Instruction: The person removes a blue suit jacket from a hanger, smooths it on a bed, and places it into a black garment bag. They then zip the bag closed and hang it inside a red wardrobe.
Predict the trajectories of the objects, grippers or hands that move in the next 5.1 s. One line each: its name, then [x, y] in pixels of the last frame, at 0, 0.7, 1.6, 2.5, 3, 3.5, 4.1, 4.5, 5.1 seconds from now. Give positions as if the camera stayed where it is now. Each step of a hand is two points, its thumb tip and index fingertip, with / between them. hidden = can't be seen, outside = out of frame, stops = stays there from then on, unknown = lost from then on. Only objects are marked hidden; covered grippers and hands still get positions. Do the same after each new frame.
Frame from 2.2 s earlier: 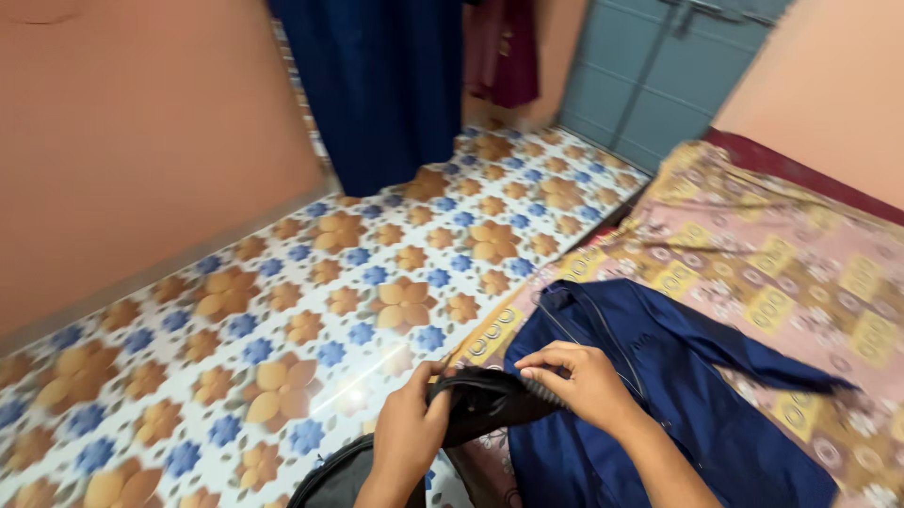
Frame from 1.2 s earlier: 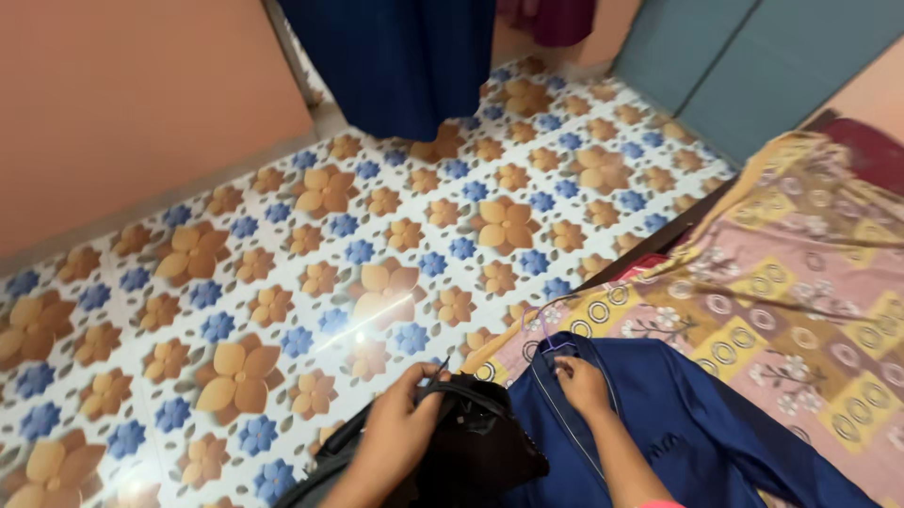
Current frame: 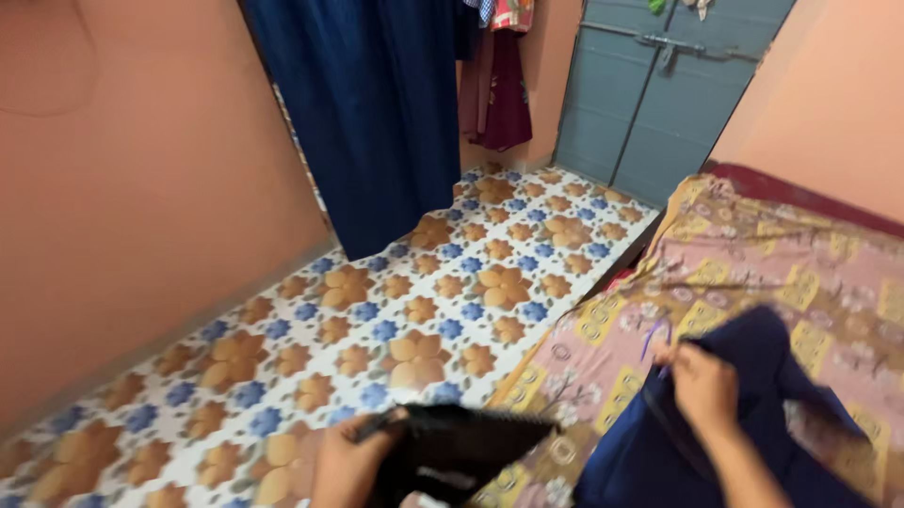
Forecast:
black garment bag: [431, 459] outside outside outside outside hidden hidden hidden hidden
blue suit jacket: [720, 437] [453, 434] [477, 504] outside outside outside outside outside outside
purple plastic hanger: [661, 346] [484, 345] outside outside hidden hidden hidden hidden hidden
left hand: [404, 417]/[406, 419] [15, 504]/[39, 457] outside outside outside unknown
right hand: [667, 349]/[662, 352] [466, 335]/[448, 327] outside outside unknown

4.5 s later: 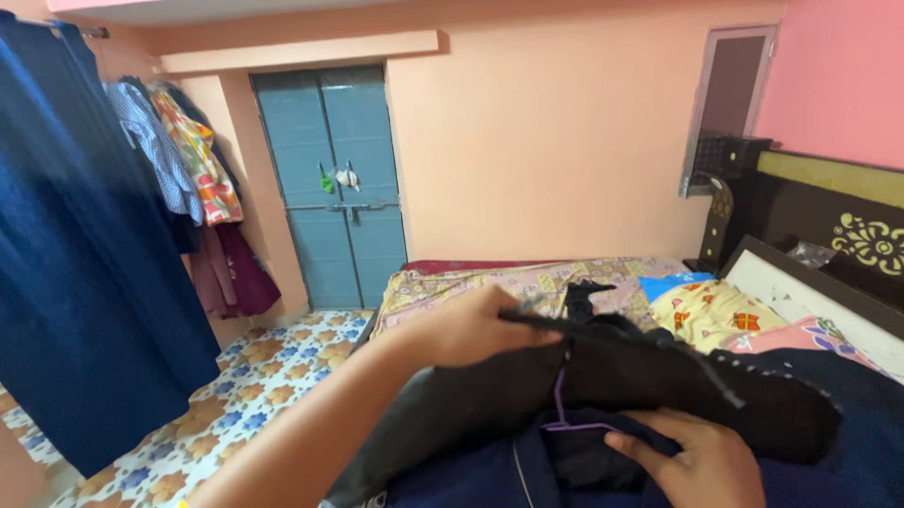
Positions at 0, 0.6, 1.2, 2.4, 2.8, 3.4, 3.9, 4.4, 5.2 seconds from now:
black garment bag: [530, 388] [486, 396] [479, 406] [476, 393] [477, 432] [451, 454] [459, 451] [435, 443] outside
blue suit jacket: [530, 473] [470, 477] outside outside outside outside outside outside outside
purple plastic hanger: [562, 416] [513, 402] [425, 415] [378, 442] [376, 502] [335, 505] [342, 501] [312, 474] [306, 452]
left hand: [558, 346]/[530, 346] [513, 323]/[518, 332] [452, 316]/[458, 327] [401, 366]/[403, 359] [380, 431]/[382, 427] [303, 434]/[313, 429] [326, 426]/[330, 420] [282, 423]/[289, 418] [290, 419]/[296, 415]
right hand: [610, 439]/[629, 414] [557, 427]/[580, 404] [490, 465]/[458, 426] [422, 410]/[421, 356] [470, 476]/[464, 428] [580, 487]/[583, 483] [603, 452]/[596, 441] [580, 478]/[582, 419] outside

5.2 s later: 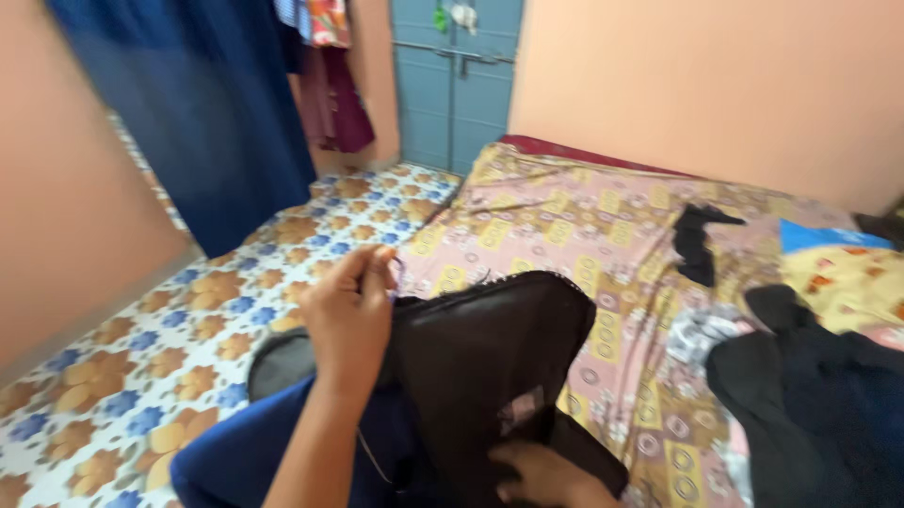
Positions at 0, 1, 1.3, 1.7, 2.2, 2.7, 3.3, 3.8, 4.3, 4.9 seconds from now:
black garment bag: [466, 388] [349, 432] [316, 449] [312, 486] [503, 475] outside outside outside [897, 357] outside
blue suit jacket: [360, 452] outside outside outside [398, 473] [590, 478] [690, 450] [733, 417] [747, 423] [690, 386]
purple plastic hanger: [394, 289] [357, 341] [354, 355] [368, 370] [519, 396] [730, 454] [808, 456] outside outside outside
left hand: [383, 253]/[388, 250] [305, 323]/[314, 316] [301, 346]/[311, 341] [313, 363]/[319, 358] [428, 422]/[438, 415] [695, 443]/[669, 376] [781, 453]/[854, 444] [639, 271]/[675, 245] [609, 331]/[616, 280] [544, 274]/[531, 243]
right hand: [504, 489]/[492, 458] [318, 365]/[319, 366] [328, 357]/[316, 379] [319, 443]/[331, 422] [501, 437]/[512, 418] [711, 490]/[746, 473] [795, 472]/[841, 465] outside outside outside

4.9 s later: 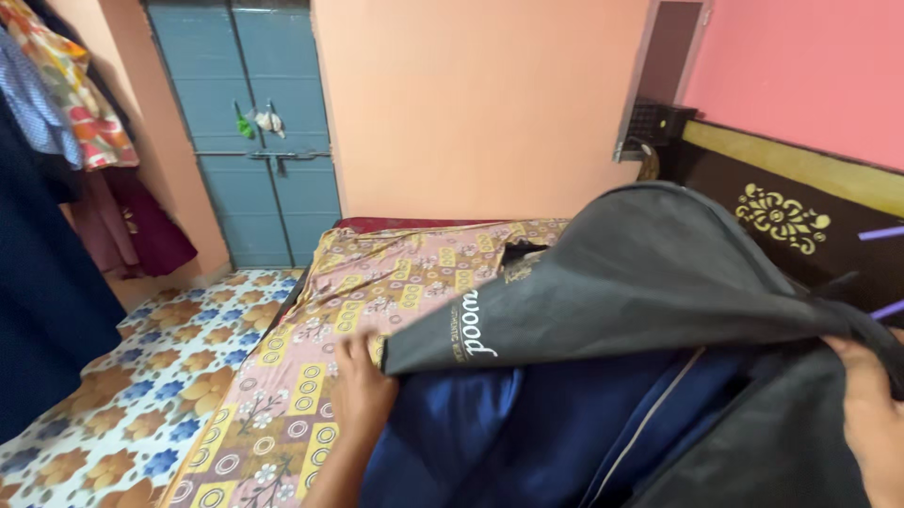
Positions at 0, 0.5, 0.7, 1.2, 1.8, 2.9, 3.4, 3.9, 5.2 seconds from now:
black garment bag: [664, 317] [602, 320] [571, 333] [533, 342] [470, 365] [444, 394] [432, 384] [427, 384] [431, 391]
blue suit jacket: [544, 430] [541, 434] [527, 434] [462, 417] hidden [428, 428] [434, 411] [461, 398] [465, 396]
purple plastic hanger: [879, 310] [781, 237] [703, 212] [608, 210] [501, 265] hidden [409, 279] hidden hidden
left hand: [391, 361]/[372, 333] [371, 474]/[352, 433] [364, 491]/[345, 454] [369, 404]/[373, 389] [444, 475]/[434, 473] [373, 472]/[355, 474] [350, 448]/[355, 464] [401, 451]/[399, 445] [480, 425]/[476, 421]
right hand: [831, 332]/[835, 339] [740, 271]/[745, 269] [672, 246]/[692, 239] [578, 245]/[600, 240] [489, 290]/[504, 277] [442, 433]/[446, 420] [391, 445]/[385, 418] [451, 400]/[450, 404] [515, 430]/[516, 428]

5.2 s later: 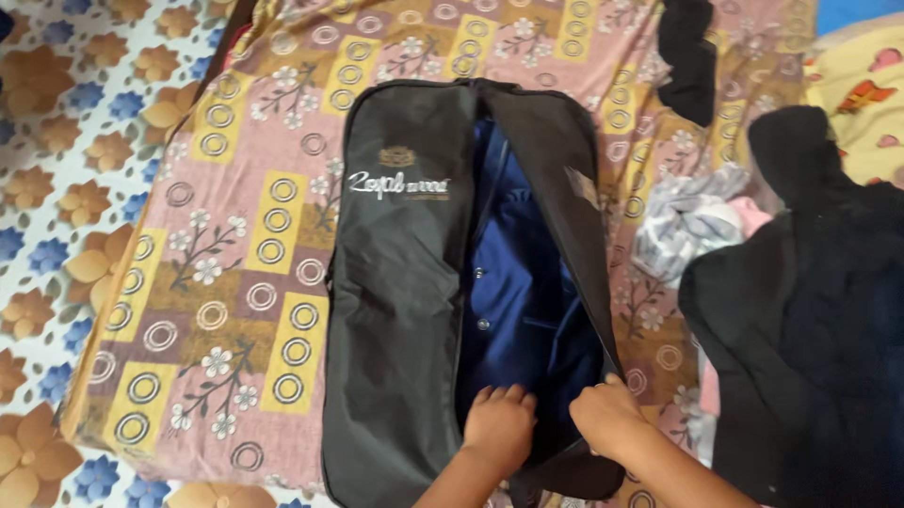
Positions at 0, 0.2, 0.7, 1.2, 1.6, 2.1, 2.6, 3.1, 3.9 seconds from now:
black garment bag: [466, 303] [471, 296] [489, 288] [496, 283] [500, 280] [497, 278] [479, 271] [486, 269] [467, 298]
blue suit jacket: [520, 296] [523, 294] [507, 307] [514, 301] [521, 306] [494, 295] stops
left hand: [535, 424]/[529, 405] [550, 431]/[561, 383] [597, 406]/[606, 398] [561, 404]/[529, 372] [590, 409]/[586, 402] [491, 369]/[472, 344] [469, 464]/[462, 428] outside outside
right hand: [588, 430]/[590, 420] [600, 429]/[602, 434] [614, 435]/[614, 437] [608, 440]/[610, 444] [617, 435]/[616, 438] [559, 372]/[598, 335] [509, 450]/[508, 424] [502, 507]/[503, 506] outside

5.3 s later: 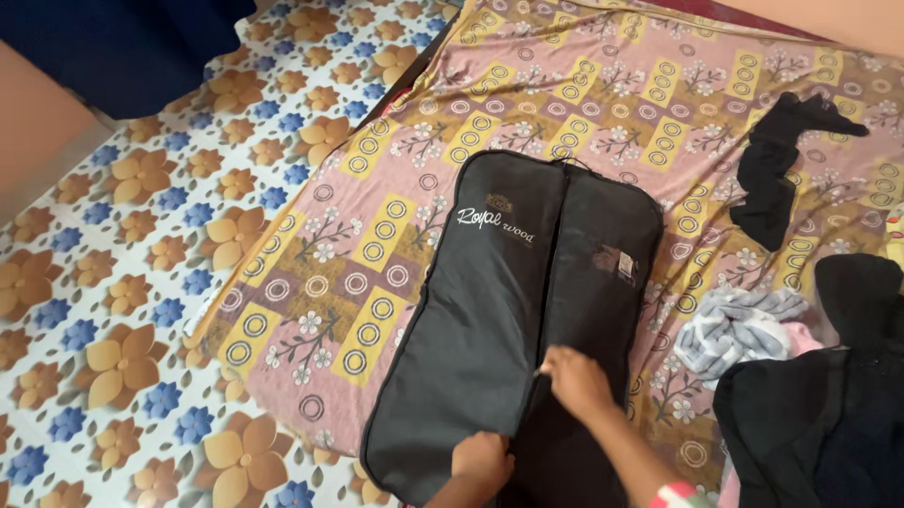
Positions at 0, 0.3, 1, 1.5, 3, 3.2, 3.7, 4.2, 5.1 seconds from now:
black garment bag: [523, 332] [526, 318] [537, 275] [545, 256] [561, 226] [594, 280] outside hidden hidden
purple plastic hanger: hidden hidden hidden hidden [616, 172] [608, 223] hidden hidden hidden
left hand: [512, 461]/[502, 456] [511, 436]/[498, 431] [547, 312]/[522, 315] [561, 268]/[552, 267] [533, 283]/[523, 265] [567, 270]/[553, 228] unknown
right hand: [547, 364]/[553, 366] [563, 281]/[567, 283] [564, 224]/[569, 225] [588, 205]/[586, 202] [623, 174]/[619, 172] [631, 227]/[632, 216] unknown

